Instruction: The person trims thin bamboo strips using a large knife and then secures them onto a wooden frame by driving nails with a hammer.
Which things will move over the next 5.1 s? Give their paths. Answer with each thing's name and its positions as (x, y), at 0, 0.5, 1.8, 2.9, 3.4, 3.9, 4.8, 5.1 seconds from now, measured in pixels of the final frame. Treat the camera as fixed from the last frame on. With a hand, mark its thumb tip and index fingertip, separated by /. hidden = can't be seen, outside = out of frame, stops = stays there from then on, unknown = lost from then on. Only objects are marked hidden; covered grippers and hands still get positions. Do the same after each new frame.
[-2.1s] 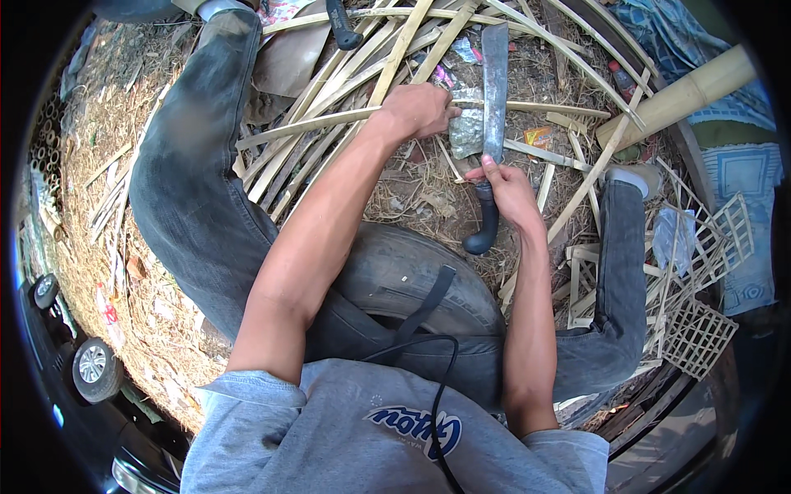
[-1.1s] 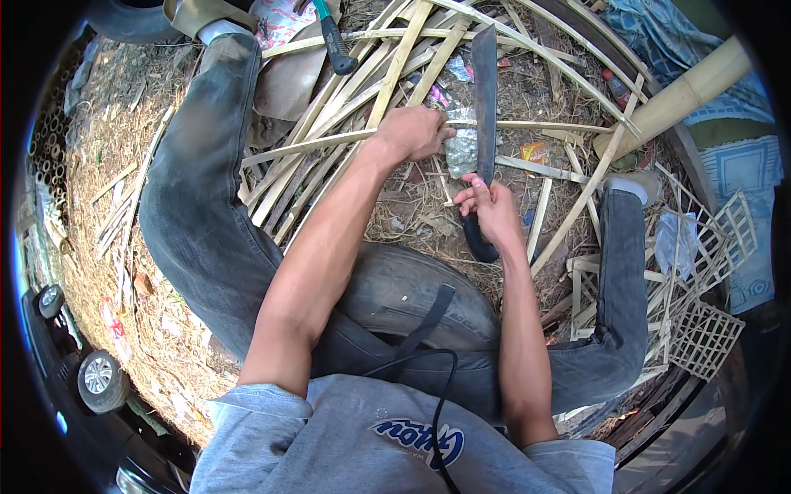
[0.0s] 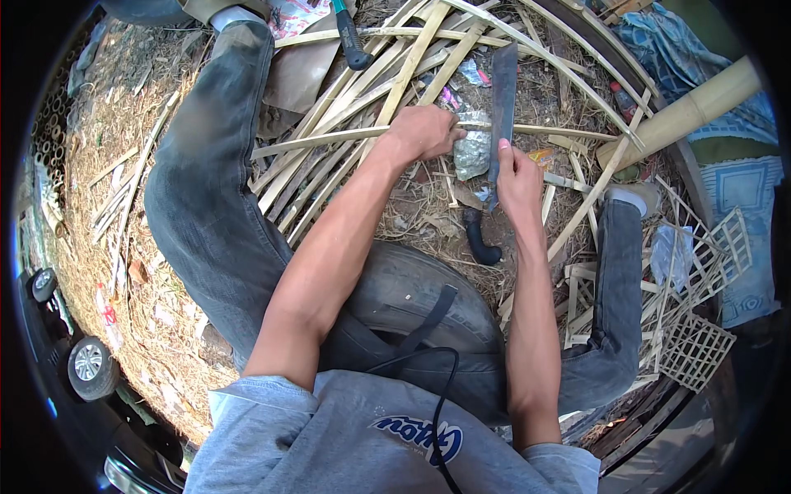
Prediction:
large steel knife blade: (503, 114) (560, 102) (572, 105) (507, 133) (498, 127) (497, 122) (497, 114) (505, 121)
claw hammer with teal and black handle: (342, 17) (342, 17) (342, 17) (342, 17) (342, 17) (342, 17) (342, 17) (354, 5)
long thin bamboo strip: (378, 131) (384, 128) (389, 127) (392, 127) (386, 123) (389, 113) stops
left hand: (463, 134)/(441, 134) (469, 133)/(445, 133) (473, 137)/(448, 136) (475, 138)/(451, 135) (471, 137)/(446, 134) (486, 134)/(461, 142) (505, 151)/(498, 153) (492, 162)/(482, 168)
right hand: (503, 142)/(498, 158) (519, 139)/(516, 155) (527, 145)/(527, 164) (503, 175)/(506, 189) (492, 166)/(496, 182) (487, 166)/(491, 179) (487, 156)/(506, 165) (344, 52)/(378, 36)

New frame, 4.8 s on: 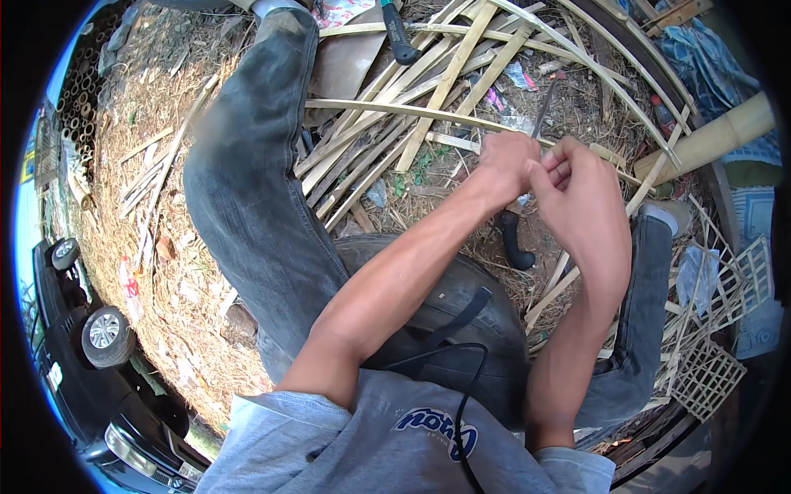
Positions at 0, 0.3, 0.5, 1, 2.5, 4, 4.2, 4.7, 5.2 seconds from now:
large steel knife blade: (540, 121) (547, 128) (529, 91) (534, 121) (530, 126) (536, 131) (536, 123) (533, 128) (539, 124)
claw hammer with teal and black handle: (391, 15) (402, 4) outside (630, 104) (548, 98) (591, 179) (636, 170) (608, 180) (637, 190)
left hand: (546, 159)/(539, 160) (532, 168)/(522, 174) (528, 161)/(533, 169) (525, 153)/(508, 160) (511, 157)/(508, 152) (530, 169)/(530, 159) (527, 173)/(526, 164) (528, 174)/(527, 164) (534, 174)/(531, 165)
right hand: (532, 164)/(549, 174) (389, 47)/(423, 33) (365, 21)/(374, 28) (588, 113)/(597, 160) (533, 122)/(543, 150) (599, 200)/(599, 238) (641, 199)/(618, 237) (618, 207)/(609, 241) (639, 218)/(616, 244)

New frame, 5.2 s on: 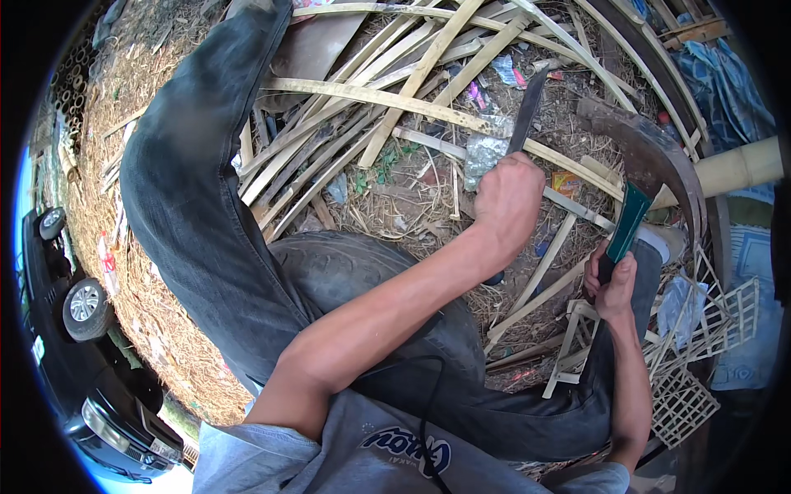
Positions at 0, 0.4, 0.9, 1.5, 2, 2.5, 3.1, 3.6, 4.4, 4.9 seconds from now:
large steel knife blade: (523, 127) (518, 125) (520, 125) (505, 113) (512, 120) (513, 123) (511, 127) (513, 138) (520, 132) (522, 133)
claw hammer with teal and black handle: (628, 222) (613, 204) (571, 183) (557, 130) (569, 198) (527, 210) (539, 194) (545, 193) (552, 192) (555, 196)
long thin bamboo strip: (408, 104) (408, 104) (408, 104) (403, 98) (380, 108) (399, 73) (498, 71) (500, 86) (501, 93) (504, 96)
left hand: (510, 183)/(508, 172) (509, 179)/(509, 171) (497, 149)/(484, 148) (482, 125)/(468, 118) (484, 134)/(465, 128) (482, 138)/(456, 134) (478, 136)/(460, 131) (479, 152)/(464, 140) (486, 142)/(472, 127) (479, 134)/(475, 124)
right hand: (625, 251)/(595, 274) (621, 228)/(592, 259) (557, 210)/(564, 240) (548, 174)/(567, 184) (528, 209)/(529, 227) (479, 243)/(496, 254) (488, 203)/(498, 225) (493, 200)/(503, 226) (497, 187)/(507, 213) (503, 191)/(508, 218)

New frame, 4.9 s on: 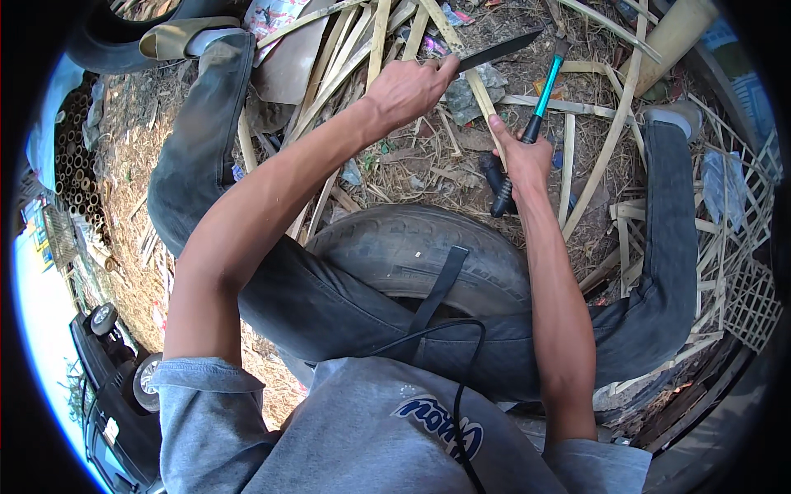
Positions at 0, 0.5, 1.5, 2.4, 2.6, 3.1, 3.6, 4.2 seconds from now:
large steel knife blade: (482, 57) (490, 59) (473, 63) (485, 58) (478, 62) (487, 68) (473, 73) (464, 48)
claw hammer with teal and black handle: (543, 101) (564, 106) (520, 131) (620, 90) (566, 107) (526, 99) (543, 125) (529, 103)
long thin bamboo strip: (447, 32) (418, 12) (418, 12) (418, 12) (418, 12) (418, 12) (418, 12) (440, 26)
left hand: (445, 74)/(438, 68) (445, 77)/(445, 69) (439, 84)/(443, 72) (455, 90)/(454, 85) (448, 88)/(446, 84) (467, 93)/(458, 91) (453, 87)/(441, 89) (446, 69)/(419, 78)
right hand: (492, 115)/(511, 141) (570, 126)/(539, 160) (534, 154)/(511, 202) (632, 124)/(587, 177) (577, 128)/(563, 194) (547, 126)/(542, 194) (563, 144)/(542, 202) (506, 149)/(523, 156)

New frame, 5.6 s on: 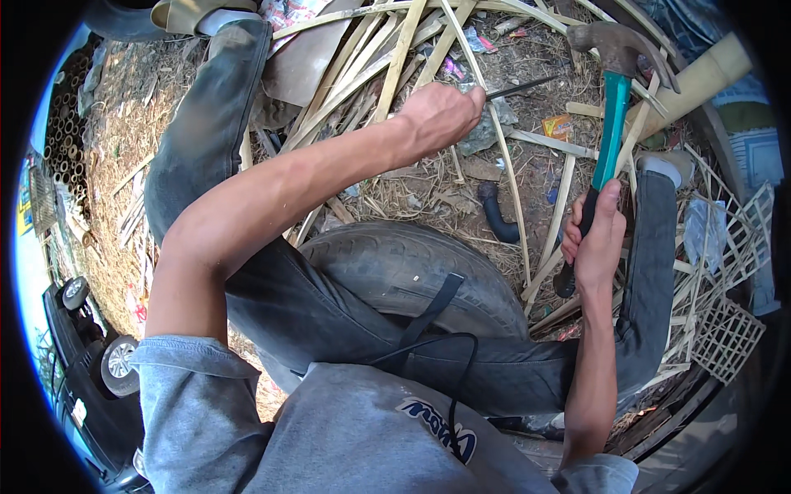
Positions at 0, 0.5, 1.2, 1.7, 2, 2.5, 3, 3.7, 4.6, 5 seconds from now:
claw hammer with teal and black handle: (608, 148) (564, 158) (563, 146) (588, 139) (553, 164) (567, 173) (560, 154) (549, 163) (608, 157) (573, 139)
long thin bamboo strip: (466, 49) (466, 49) (464, 69) (445, 70) stops
left hand: (467, 105)/(455, 102) (484, 116)/(473, 110) (466, 108)/(455, 108) (458, 112)/(452, 112) (456, 112)/(455, 111) (469, 115)/(463, 113) (460, 116)/(453, 113) (464, 116)/(457, 111) (468, 130)/(460, 122) (490, 106)/(464, 108)
right hand: (619, 181)/(578, 221) (579, 183)/(551, 235) (523, 172)/(534, 183) (569, 162)/(542, 205) (561, 195)/(539, 236) (568, 199)/(545, 241) (576, 182)/(545, 238) (568, 174)/(541, 230) (619, 192)/(570, 236) (567, 168)/(551, 211)

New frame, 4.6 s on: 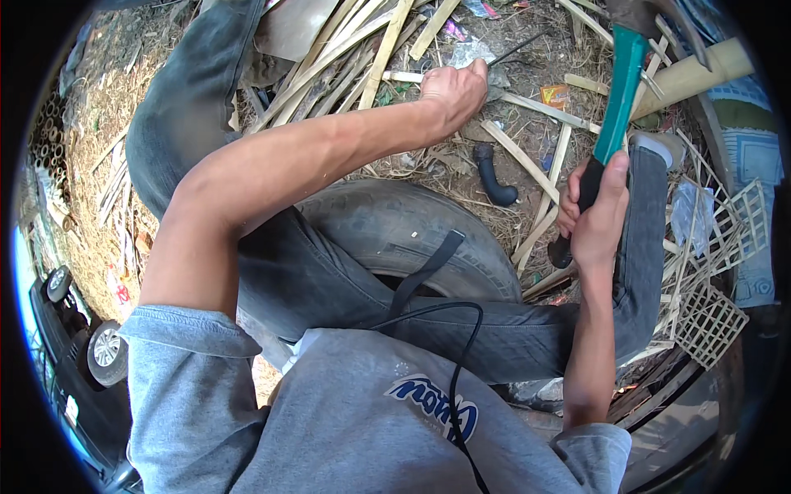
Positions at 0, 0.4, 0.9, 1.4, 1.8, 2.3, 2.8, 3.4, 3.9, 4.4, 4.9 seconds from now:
large steel knife blade: (502, 57) (512, 50) (492, 66) (493, 72) (497, 80) (515, 101) (504, 121) (495, 115) (505, 86) (467, 74) (471, 76)
claw hammer with teal and black handle: (615, 121) (572, 107) (518, 97) (508, 84) (509, 91) (531, 104) (522, 117) (512, 106) (522, 98) (563, 123) (520, 105)
long thin bamboo strip: (461, 21) (461, 21) (461, 21) (461, 21) (461, 21) outside (550, 35) (540, 29) stops
left hand: (467, 90)/(460, 82) (494, 67)/(467, 67) (484, 82)/(461, 93) (489, 82)/(470, 90) (500, 89)/(470, 94) outside (587, 85)/(600, 79) (583, 78)/(596, 68) (506, 110)/(488, 120) (469, 86)/(471, 108) (480, 96)/(479, 120)
right hand: (626, 154)/(575, 195) (567, 134)/(548, 176) (505, 123)/(508, 143) (487, 115)/(480, 133) (458, 142)/(491, 143) (501, 159)/(529, 161) (486, 152)/(515, 157) (476, 150)/(508, 154) (483, 148)/(515, 153) (539, 175)/(539, 200) (497, 159)/(496, 179)

